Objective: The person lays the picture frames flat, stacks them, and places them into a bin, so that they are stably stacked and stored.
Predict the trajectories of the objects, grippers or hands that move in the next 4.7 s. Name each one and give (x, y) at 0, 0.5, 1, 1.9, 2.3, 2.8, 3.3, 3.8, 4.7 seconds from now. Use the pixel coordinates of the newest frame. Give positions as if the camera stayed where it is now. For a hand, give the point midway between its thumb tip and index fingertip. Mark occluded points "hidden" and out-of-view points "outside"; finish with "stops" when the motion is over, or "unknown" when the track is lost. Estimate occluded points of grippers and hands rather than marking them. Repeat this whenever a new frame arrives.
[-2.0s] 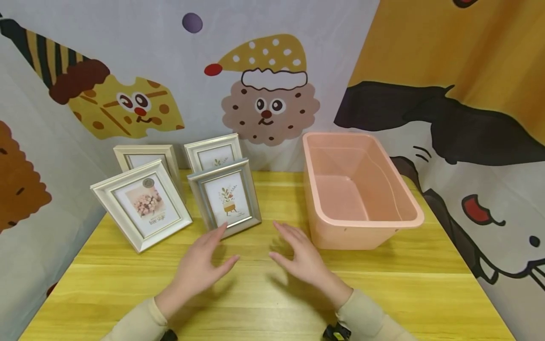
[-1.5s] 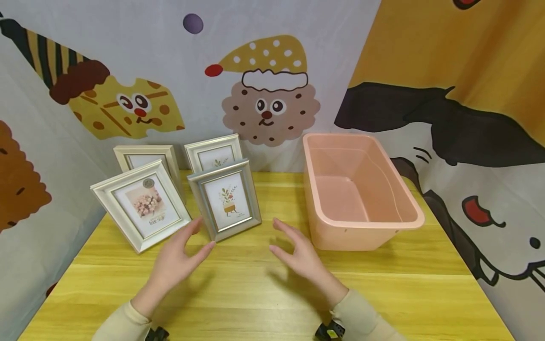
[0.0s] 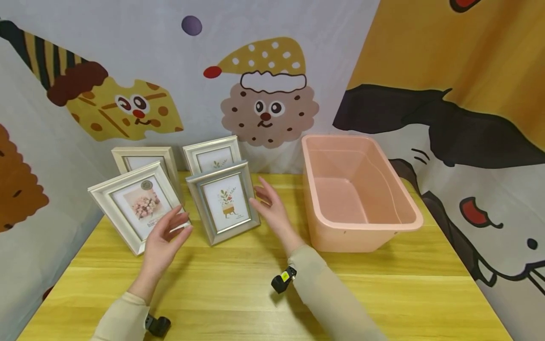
silver-gray picture frame: (225, 203) (225, 204) (234, 210) (241, 213) (242, 210) (246, 219) (254, 234) (258, 242) (258, 244)
left hand: (185, 218) (185, 217) (181, 206) (201, 218) (210, 229) (217, 234) (226, 245) (231, 251) (233, 251)
right hand: (256, 189) (253, 189) (263, 192) (272, 193) (274, 194) (278, 204) (283, 221) (285, 231) (285, 233)

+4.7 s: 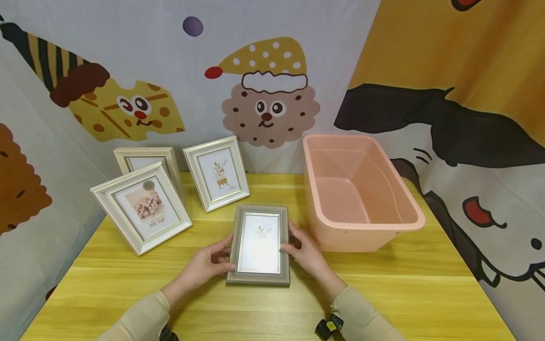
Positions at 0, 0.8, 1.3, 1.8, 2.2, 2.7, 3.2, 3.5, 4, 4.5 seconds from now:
left hand: (235, 251) (235, 252) (235, 253) (236, 252) (221, 239) (184, 229) (130, 217) (109, 214) (95, 210) (98, 208)
right hand: (286, 233) (285, 237) (284, 239) (285, 241) (282, 239) (269, 236) (258, 230) (250, 228) (241, 226) (231, 220)

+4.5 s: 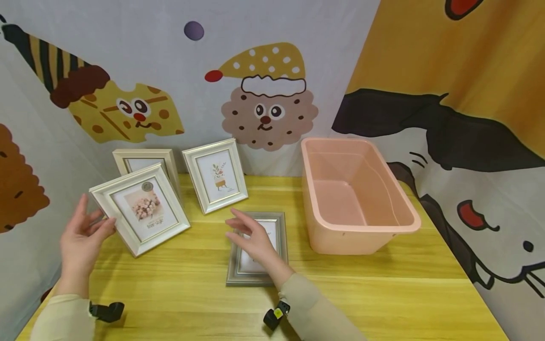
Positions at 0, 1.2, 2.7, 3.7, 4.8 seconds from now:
white frame with pink flower photo: (143, 208) (168, 207) (229, 215) (236, 198) (239, 201)
left hand: (97, 209) (120, 200) (173, 202) (204, 221) (208, 220)
right hand: (230, 222) (227, 200) (261, 189) (271, 185) (273, 186)

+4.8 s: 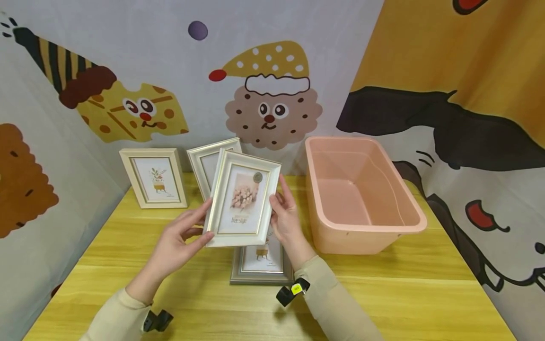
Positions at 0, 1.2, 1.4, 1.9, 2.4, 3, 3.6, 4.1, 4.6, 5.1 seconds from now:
white frame with pink flower photo: (243, 200) (252, 220) (255, 224) (259, 231) (261, 234) (262, 238) stops
left hand: (212, 218) (223, 233) (225, 235) (230, 241) (232, 244) (235, 246) (236, 248) (236, 249) (230, 242) (214, 217)
right hand: (277, 185) (282, 205) (284, 208) (287, 216) (288, 219) (288, 224) stops

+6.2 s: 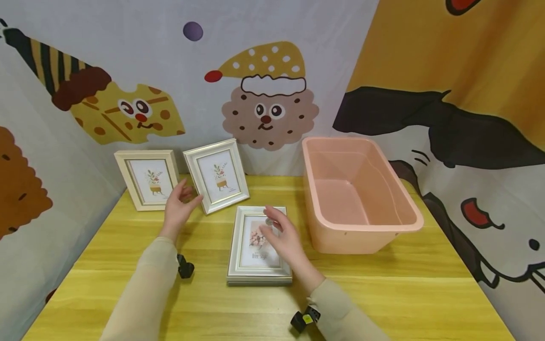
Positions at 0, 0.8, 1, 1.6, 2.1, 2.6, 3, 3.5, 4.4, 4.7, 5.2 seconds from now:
white frame with plant print: (217, 175) (217, 176) (217, 176) (202, 175) (202, 179) (215, 188) (220, 192) (225, 192) (240, 195) (241, 194) (243, 190)
left hand: (193, 187) (194, 178) (193, 179) (175, 178) (170, 180) (180, 187) (186, 190) (187, 187) (186, 175) (192, 182) (200, 203)
right hand: (264, 218) (251, 203) (251, 197) (252, 193) (252, 188) (253, 183) (257, 184) (261, 184) (270, 187) stops

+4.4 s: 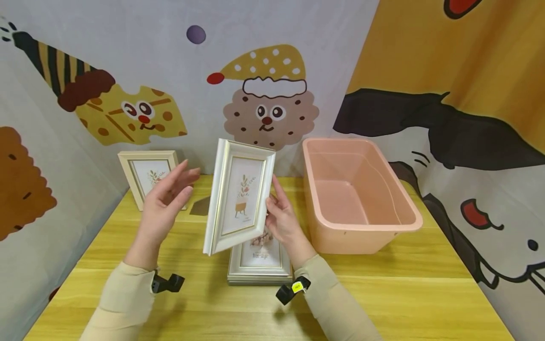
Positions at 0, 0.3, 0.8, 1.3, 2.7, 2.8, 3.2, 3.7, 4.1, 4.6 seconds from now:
white frame with plant print: (241, 195) (243, 194) (245, 189) (245, 187) (246, 201) (247, 202) (249, 210) (255, 219) (257, 227) (259, 231)
left hand: (189, 175) (194, 182) (202, 202) (210, 210) (214, 217) (214, 219) (217, 224) (224, 233) (227, 239) (230, 243)
right hand: (270, 187) (271, 188) (273, 186) (275, 186) (278, 198) (279, 199) (281, 208) (286, 218) (287, 223) (289, 227)

